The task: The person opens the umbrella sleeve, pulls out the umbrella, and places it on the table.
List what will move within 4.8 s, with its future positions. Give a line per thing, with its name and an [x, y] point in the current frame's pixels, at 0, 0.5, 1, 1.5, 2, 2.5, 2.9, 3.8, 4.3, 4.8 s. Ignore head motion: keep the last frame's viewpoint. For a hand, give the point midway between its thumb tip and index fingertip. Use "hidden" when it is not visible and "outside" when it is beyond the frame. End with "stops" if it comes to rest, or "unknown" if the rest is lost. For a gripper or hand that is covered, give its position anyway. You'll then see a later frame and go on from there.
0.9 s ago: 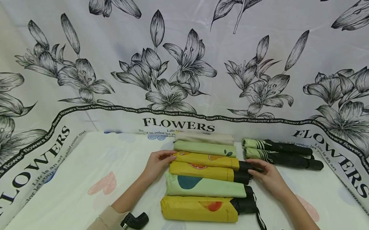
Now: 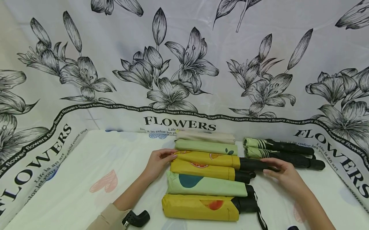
black and yellow folded umbrella: [253, 165] [255, 165] [259, 166] [261, 166] stops
right hand: [259, 166] [267, 167] [273, 167] [278, 169] [280, 171] [282, 172] [273, 161] [247, 166] [247, 167] [251, 167]

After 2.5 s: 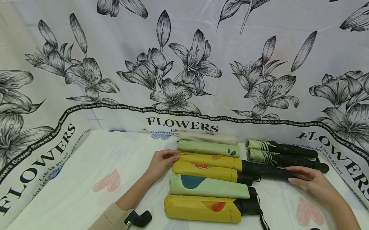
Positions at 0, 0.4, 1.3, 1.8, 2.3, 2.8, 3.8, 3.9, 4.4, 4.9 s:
black and yellow folded umbrella: [264, 171] [264, 171] [263, 170] [263, 170] [265, 170] [269, 170] [281, 171] [282, 171] [286, 172] [289, 172]
right hand: [285, 175] [276, 163] [249, 168] [249, 169] [254, 169] [260, 169] [277, 171] [279, 171] [284, 173] [287, 174]

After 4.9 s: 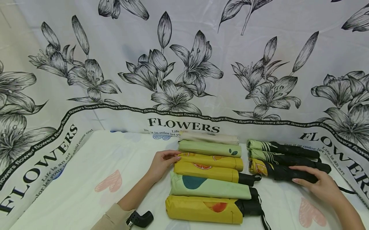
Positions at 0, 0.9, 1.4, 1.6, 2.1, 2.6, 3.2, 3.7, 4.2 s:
left hand: [177, 157] [176, 157] [176, 156] [176, 155] [173, 156] [168, 165] [172, 169] stops
right hand: [289, 174] [288, 172] [289, 173] [290, 173] [286, 169] [266, 170] [245, 173] [243, 177] [245, 179]

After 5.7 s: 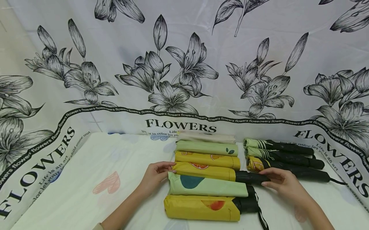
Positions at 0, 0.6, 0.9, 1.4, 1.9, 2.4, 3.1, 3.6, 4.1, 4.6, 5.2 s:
black and yellow folded umbrella: [251, 178] [254, 179] [254, 179] [254, 179] [253, 178] [253, 178] [254, 178] [257, 178] [262, 180] [267, 181] [268, 180]
right hand: [257, 180] [263, 182] [263, 182] [262, 182] [258, 175] [244, 176] [247, 179] [253, 181] [263, 182] [274, 184] [274, 181]

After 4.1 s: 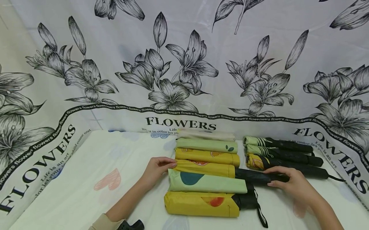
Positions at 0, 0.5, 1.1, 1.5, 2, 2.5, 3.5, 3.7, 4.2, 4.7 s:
black and yellow folded umbrella: [261, 177] [266, 178] [267, 177] [266, 176] [266, 177] [266, 177] [270, 176] [274, 177] [283, 177] [292, 177]
right hand: [262, 180] [273, 181] [273, 178] [253, 176] [251, 179] [253, 179] [259, 179] [264, 178] [279, 179] [288, 180]

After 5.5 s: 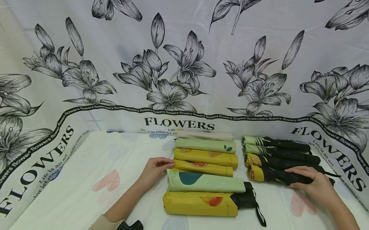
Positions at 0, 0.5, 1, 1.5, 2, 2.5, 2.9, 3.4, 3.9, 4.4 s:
left hand: [169, 165] [170, 165] [166, 165] [169, 172] [171, 177] [171, 178] [170, 177] [168, 176] [166, 173] [166, 172]
right hand: [285, 180] [285, 180] [285, 180] [263, 177] [243, 180] [240, 185] [240, 186] [241, 186] [246, 187] [250, 186]

